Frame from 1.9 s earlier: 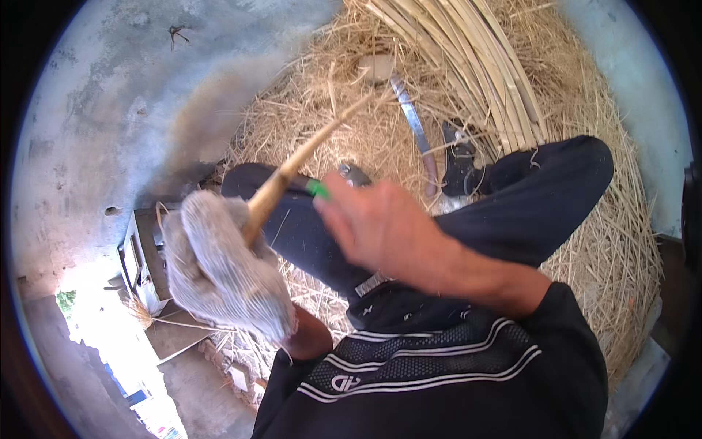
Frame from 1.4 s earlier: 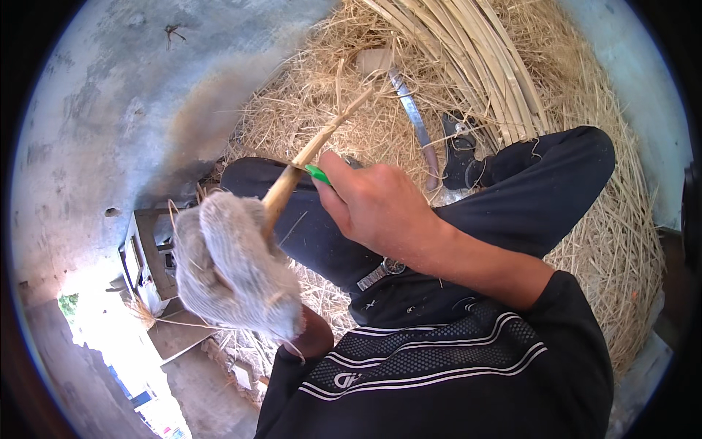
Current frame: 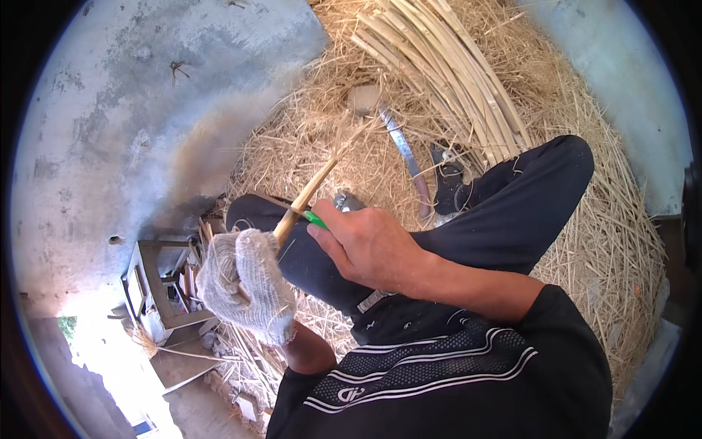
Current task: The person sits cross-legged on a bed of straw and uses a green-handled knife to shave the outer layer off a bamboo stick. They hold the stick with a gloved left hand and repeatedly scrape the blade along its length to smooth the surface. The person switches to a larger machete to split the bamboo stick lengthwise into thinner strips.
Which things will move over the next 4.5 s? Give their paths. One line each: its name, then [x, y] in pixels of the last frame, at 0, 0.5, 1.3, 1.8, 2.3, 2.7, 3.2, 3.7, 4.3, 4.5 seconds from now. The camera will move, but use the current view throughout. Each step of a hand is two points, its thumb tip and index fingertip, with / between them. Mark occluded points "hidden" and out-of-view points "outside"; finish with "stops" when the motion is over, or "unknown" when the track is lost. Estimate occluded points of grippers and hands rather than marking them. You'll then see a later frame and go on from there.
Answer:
bamboo stick: [309, 190] [303, 184] [286, 193] [288, 192] [289, 185] [283, 191] [274, 211] [299, 194] stops
green-handled knife: [311, 217] [359, 181] [342, 186] [325, 195] [329, 203] [312, 212] [345, 180] [337, 204] [315, 239] [341, 192]
left hand: [260, 232]/[261, 237] [278, 233]/[272, 241] [245, 239]/[250, 247] [238, 246]/[247, 252] [255, 263]/[242, 259] [232, 252]/[237, 255] [219, 235]/[235, 250] [263, 227]/[261, 241] [248, 247]/[224, 246] [250, 257]/[235, 248]
right hand: [316, 234]/[330, 222] [354, 188]/[365, 186] [339, 197]/[349, 194] [330, 208]/[335, 196] [330, 215]/[339, 212] [319, 222]/[331, 218] [359, 193]/[369, 185] [341, 222]/[351, 215] [326, 246]/[340, 239] [345, 201]/[356, 198]

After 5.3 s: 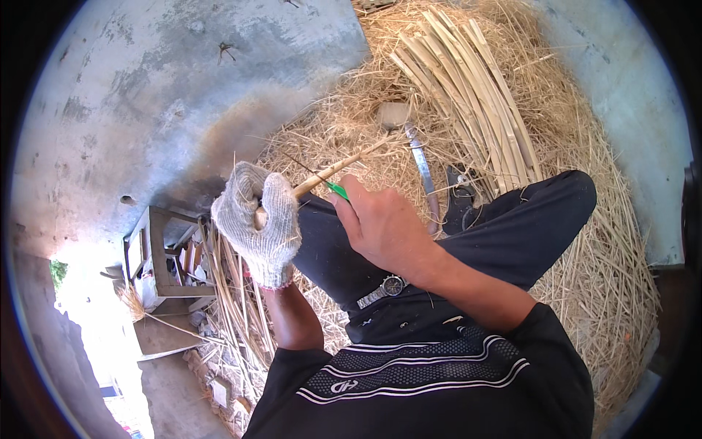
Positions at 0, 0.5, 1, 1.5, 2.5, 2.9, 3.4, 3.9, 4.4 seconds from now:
bamboo stick: [321, 177] [339, 168] [324, 163] [336, 164] [341, 172] [339, 178] [350, 178] [348, 185] [350, 179]
green-handled knife: [337, 190] [396, 173] [342, 181] [376, 170] [346, 206] [382, 176] [360, 211] [358, 207] [387, 181]
left hand: [276, 173]/[272, 195] [287, 171]/[283, 181] [264, 184]/[242, 170] [274, 174]/[267, 174] [294, 206]/[284, 206] [275, 213]/[249, 205] [322, 223]/[312, 219] [300, 224]/[288, 215] [283, 205]/[265, 193]
right hand: [341, 200]/[351, 197] [397, 181]/[407, 182] [351, 186]/[363, 184] [376, 176]/[387, 177] [345, 220]/[360, 219] [385, 183]/[395, 181] [362, 222]/[379, 220] [360, 217]/[375, 216] [388, 185]/[400, 191]

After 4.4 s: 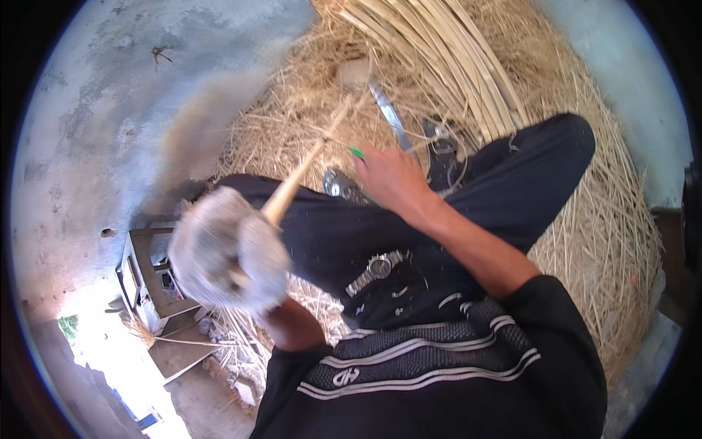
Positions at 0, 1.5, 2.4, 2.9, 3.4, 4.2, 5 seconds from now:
bamboo stick: [302, 170] [299, 178] [308, 171] [299, 185] [298, 182] [312, 175] [303, 175]
green-handled knife: [355, 153] [315, 189] [324, 185] [351, 159] [331, 194] [358, 153] [352, 159]
left hand: [231, 222]/[210, 213] [249, 218]/[236, 217] [248, 223]/[235, 226] [264, 224]/[243, 214] [286, 248]/[271, 243] [274, 233]/[252, 225] [246, 207]/[250, 215]
right hand: [357, 157]/[372, 160] [321, 199]/[333, 190] [326, 198]/[339, 190] [353, 161]/[363, 159] [338, 205]/[351, 201] [354, 167]/[362, 168] [358, 155]/[367, 151]

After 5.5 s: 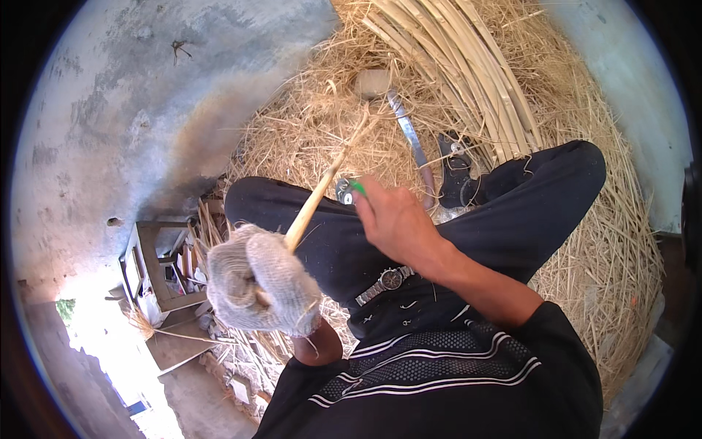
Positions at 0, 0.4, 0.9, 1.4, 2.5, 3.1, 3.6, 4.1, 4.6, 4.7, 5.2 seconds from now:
bamboo stick: [321, 188] [308, 195] [325, 194] [342, 197] [331, 199] [324, 188] [298, 188] [293, 195] [292, 179] [291, 186] [290, 180]
green-handled knife: [356, 187] [361, 204] [388, 213] [388, 203] [359, 174] [358, 179] [344, 159] [334, 173] [352, 142] [353, 153] [355, 160]
left hand: [246, 233]/[256, 236] [257, 285]/[231, 261] [327, 300]/[296, 280] [344, 318]/[328, 294] [326, 296]/[289, 269] [299, 277]/[261, 258] [246, 257]/[226, 243] [256, 254]/[234, 241] [252, 250]/[227, 230] [243, 245]/[224, 231] [251, 252]/[222, 234]
right hand: [356, 201]/[365, 199] [363, 228]/[360, 203] [392, 234]/[387, 216] [393, 225]/[396, 205] [366, 188]/[376, 181] [357, 193]/[369, 189] [348, 178]/[359, 170] [337, 186]/[348, 181] [362, 166]/[371, 162] [353, 164]/[363, 161] [360, 169]/[369, 165]

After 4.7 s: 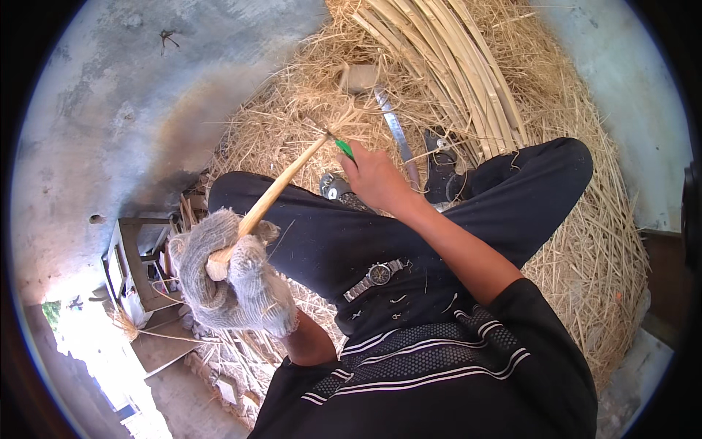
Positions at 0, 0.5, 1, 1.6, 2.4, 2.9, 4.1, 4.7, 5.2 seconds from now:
bamboo stick: [287, 176] [286, 170] [285, 173] [289, 167] [275, 187] [261, 187] [245, 183] [244, 185] [234, 190]
green-handled knife: [342, 146] [345, 153] [334, 160] [326, 156] [340, 163] [298, 173] [285, 188] [307, 159] [312, 174]
left hand: [237, 239]/[215, 224] [245, 246]/[212, 227] [256, 260]/[213, 237] [270, 274]/[231, 234] [228, 240]/[212, 235] [194, 236]/[193, 236] [179, 228]/[196, 225] [181, 226]/[198, 226] [184, 226]/[205, 229]
right hand: [343, 157]/[352, 155] [349, 163]/[359, 159] [343, 171]/[352, 168] [334, 170]/[345, 166] [330, 180]/[340, 175] [299, 188]/[312, 179] [287, 196]/[297, 186] [314, 175]/[324, 166] [319, 189]/[316, 170]

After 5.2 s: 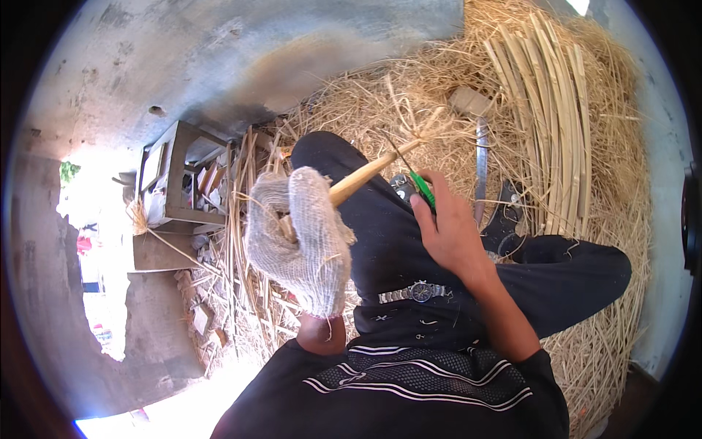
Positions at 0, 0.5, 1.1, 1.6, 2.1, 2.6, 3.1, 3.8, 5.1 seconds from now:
bamboo stick: [373, 168] [379, 161] [386, 165] [387, 164] [380, 163] [380, 167] [377, 170] [377, 173] [379, 179]
green-handled knife: [418, 180] [422, 185] [437, 182] [424, 184] [442, 168] [437, 170] [409, 195] [414, 201] [423, 191]
left hand: [301, 175]/[319, 188] [339, 187]/[333, 181] [338, 200]/[332, 190] [344, 198]/[346, 190] [340, 193]/[343, 185] [345, 205]/[347, 195] [334, 209]/[336, 198] [339, 214]/[341, 200] [349, 222]/[353, 210]
right hand: [418, 198]/[422, 178] [426, 215]/[425, 187] [422, 207]/[430, 198] [429, 198]/[431, 182] [429, 192]/[434, 180] [436, 189]/[441, 173] [422, 202]/[422, 182] [420, 205]/[420, 195] [431, 204]/[426, 191]

